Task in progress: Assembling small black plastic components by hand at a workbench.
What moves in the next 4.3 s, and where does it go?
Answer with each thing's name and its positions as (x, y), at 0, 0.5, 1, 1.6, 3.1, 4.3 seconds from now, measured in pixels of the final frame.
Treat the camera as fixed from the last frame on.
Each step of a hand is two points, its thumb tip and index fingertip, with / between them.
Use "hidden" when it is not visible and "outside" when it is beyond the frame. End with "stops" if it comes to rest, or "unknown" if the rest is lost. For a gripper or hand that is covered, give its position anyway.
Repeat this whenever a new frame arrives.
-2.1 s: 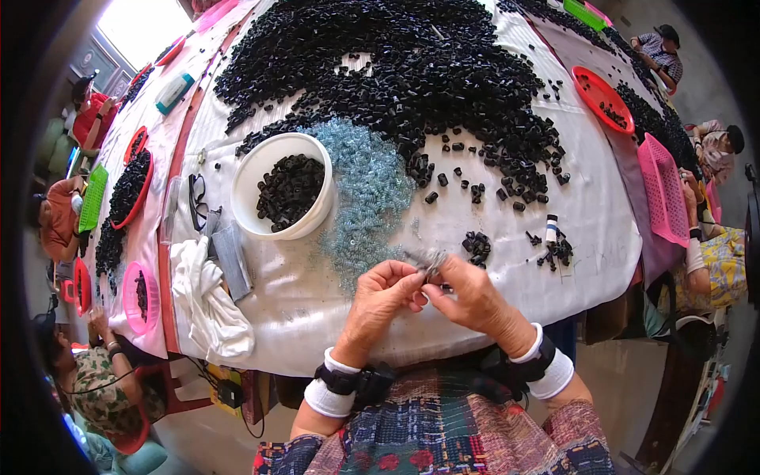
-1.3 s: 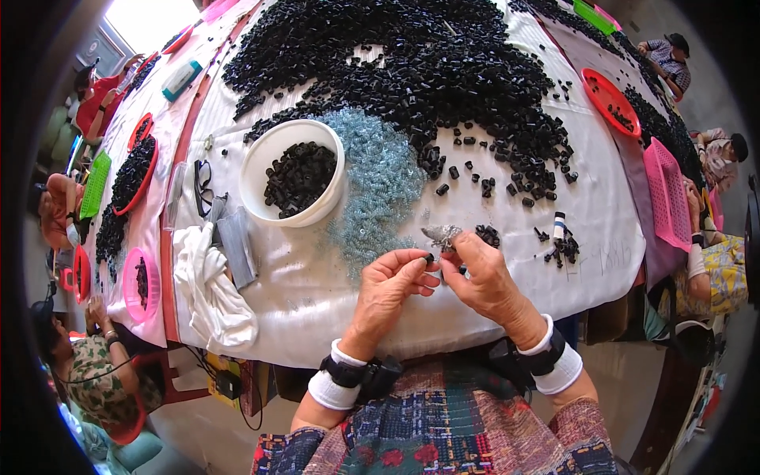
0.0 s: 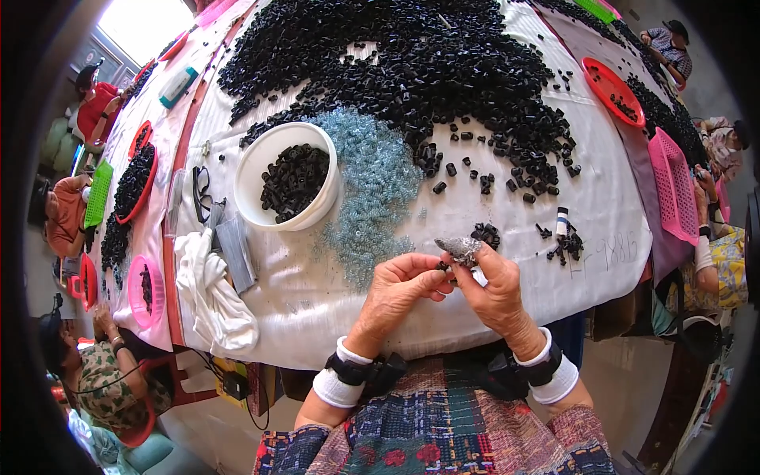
small glue bottle with crusted gray nozzle: (463, 251) (451, 257) (476, 243) (504, 211) (466, 250) (474, 244)
right hand: (459, 267)/(457, 254) (457, 273)/(451, 254) (465, 268)/(462, 244) (503, 223)/(505, 217) (460, 264)/(457, 251) (461, 260)/(461, 241)

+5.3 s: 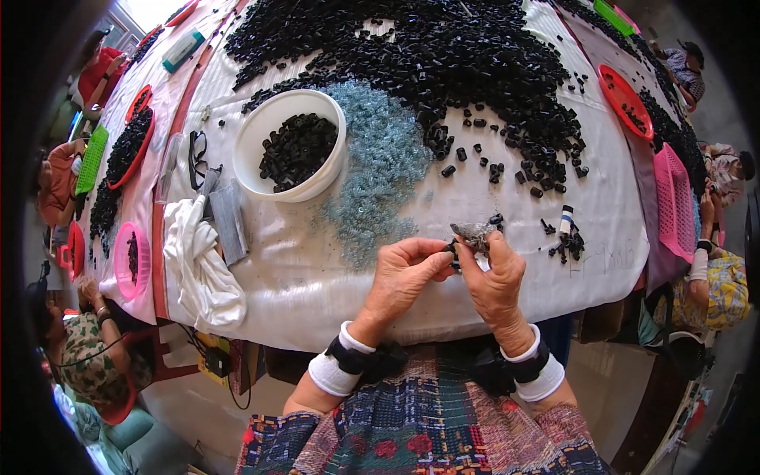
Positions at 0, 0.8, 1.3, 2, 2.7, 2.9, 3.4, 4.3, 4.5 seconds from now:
small glue bottle with crusted gray nozzle: (476, 237) (469, 246) (471, 239) (465, 241) (454, 242) (452, 237) (458, 242) (472, 245) (510, 213)
small black plastic cap: (450, 248) (450, 253) (452, 248) (448, 247) (443, 249) (444, 245) (447, 248) (460, 259) (390, 201)
left hand: (447, 256)/(448, 246) (446, 259)/(448, 251) (447, 256)/(450, 248) (446, 249)/(448, 251) (438, 247)/(443, 248) (439, 244)/(444, 245) (438, 245)/(444, 250) (447, 260)/(452, 259) (375, 205)/(387, 202)
right hand: (463, 245)/(468, 236) (466, 254)/(467, 247) (464, 249)/(469, 241) (458, 252)/(463, 243) (437, 262)/(454, 253) (439, 260)/(456, 252) (446, 262)/(463, 252) (458, 269)/(476, 258) (494, 234)/(507, 221)

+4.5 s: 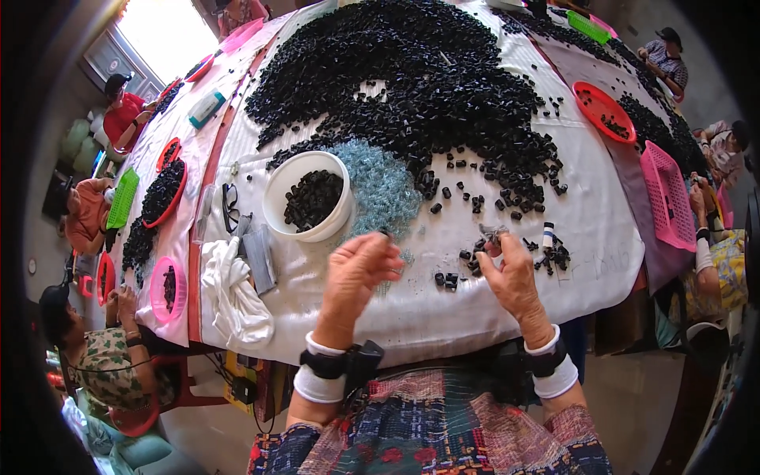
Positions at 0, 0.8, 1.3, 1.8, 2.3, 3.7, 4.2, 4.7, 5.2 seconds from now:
small glue bottle with crusted gray nozzle: (493, 237) (442, 223) (444, 239) (448, 250) (485, 221) (447, 249) (439, 245) (464, 253) (477, 229)
left hand: (375, 240)/(385, 238) (385, 253)/(400, 253) (405, 273)/(416, 269) (410, 277)/(419, 274) (412, 278)/(421, 275) (410, 280)/(421, 277) (414, 276)/(424, 271) stops
right hand: (481, 258)/(491, 245) (454, 234)/(443, 221) (460, 259)/(449, 238) (455, 267)/(449, 253) (484, 238)/(482, 229) (455, 265)/(449, 253) (451, 265)/(443, 250) (461, 273)/(460, 257) (479, 243)/(479, 232)

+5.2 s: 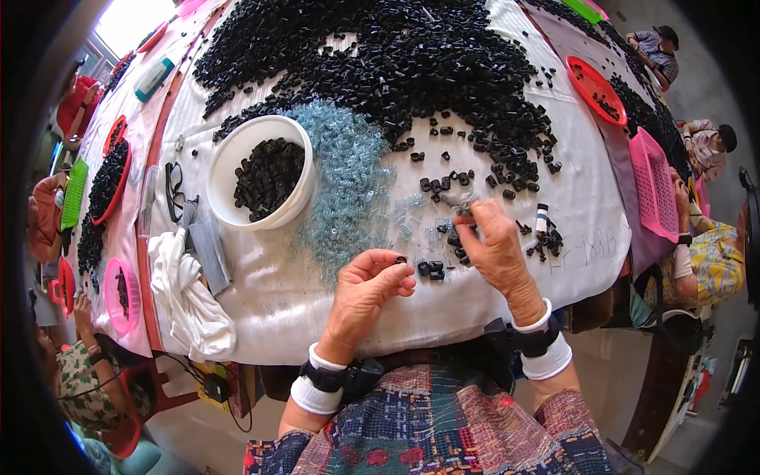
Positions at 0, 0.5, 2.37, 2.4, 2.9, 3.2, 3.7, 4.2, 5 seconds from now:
small glue bottle with crusted gray nozzle: (464, 208) (436, 223) (504, 204) (513, 200) (445, 211) (433, 206) (431, 256) (446, 239) (446, 247)
small black plastic cap: (401, 260) (404, 260) (413, 265) (413, 265) (418, 265) (417, 265) (415, 263) (418, 263) (425, 263)
left hand: (397, 266)/(399, 257) (400, 267)/(401, 256) (413, 273)/(411, 262) (411, 273)/(409, 262) (413, 273)/(413, 261) (415, 272)/(415, 261) (414, 271)/(411, 259) (415, 274)/(413, 261) (422, 273)/(420, 262)
right hand: (466, 223)/(468, 212) (444, 239)/(440, 229) (478, 237)/(478, 220) (491, 228)/(493, 211) (453, 233)/(446, 218) (445, 223)/(436, 209) (439, 271)/(426, 255) (430, 264)/(433, 250) (436, 261)/(439, 249)

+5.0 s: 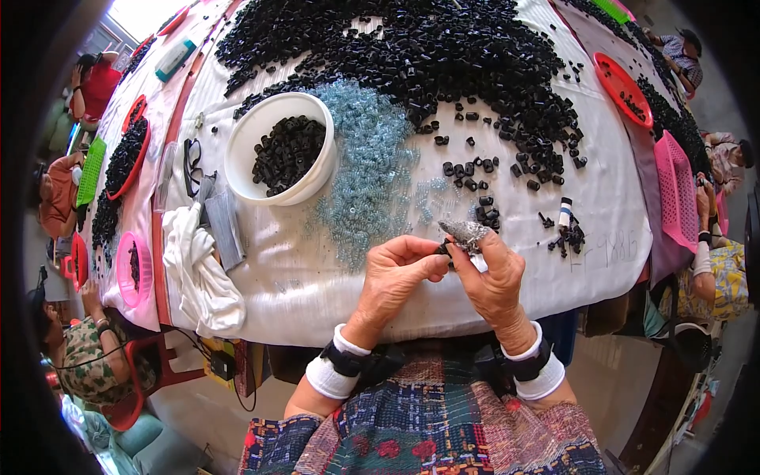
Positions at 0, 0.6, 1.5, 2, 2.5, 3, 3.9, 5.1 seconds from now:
small glue bottle with crusted gray nozzle: (467, 234) (462, 243) (451, 242) (456, 249) (451, 243) (509, 214) (473, 174) (489, 205)
left hand: (441, 259)/(439, 248) (442, 259)/(444, 253) (438, 252)/(441, 255) (441, 259)/(443, 258) (438, 253)/(441, 258) (250, 160)/(290, 149) unknown
right hand: (456, 248)/(460, 235) (461, 257)/(463, 247) (437, 271)/(450, 251) (440, 269)/(456, 255) (438, 274)/(449, 250) (490, 233)/(501, 219) (476, 199)/(478, 183) (487, 219)/(492, 215)

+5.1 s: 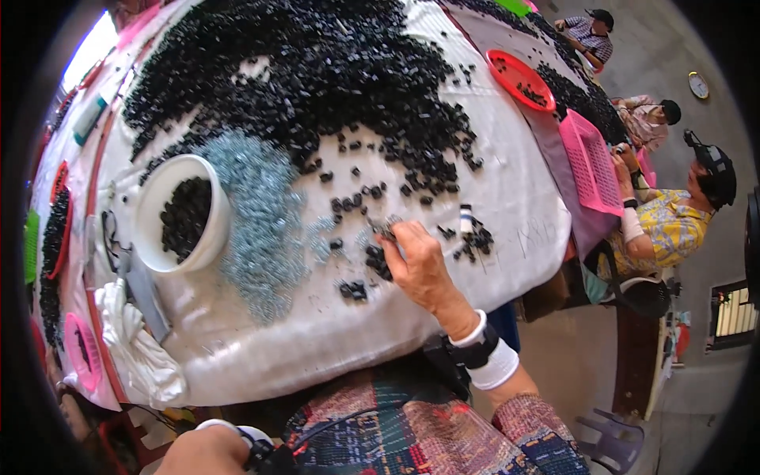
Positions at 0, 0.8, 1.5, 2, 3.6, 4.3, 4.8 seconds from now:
small glue bottle with crusted gray nozzle: (385, 229) (380, 223) (334, 243) (386, 237) (350, 225) (354, 259) (342, 273)
small black plastic cap: hidden (373, 234) (332, 270) (343, 289) (339, 283) (348, 282) (347, 289)
right hand: (386, 243)/(389, 239) (381, 242)/(377, 231) (344, 272)/(340, 250) (381, 265)/(377, 245) (364, 245)/(351, 228) (365, 282)/(362, 269) (367, 292)/(350, 279)

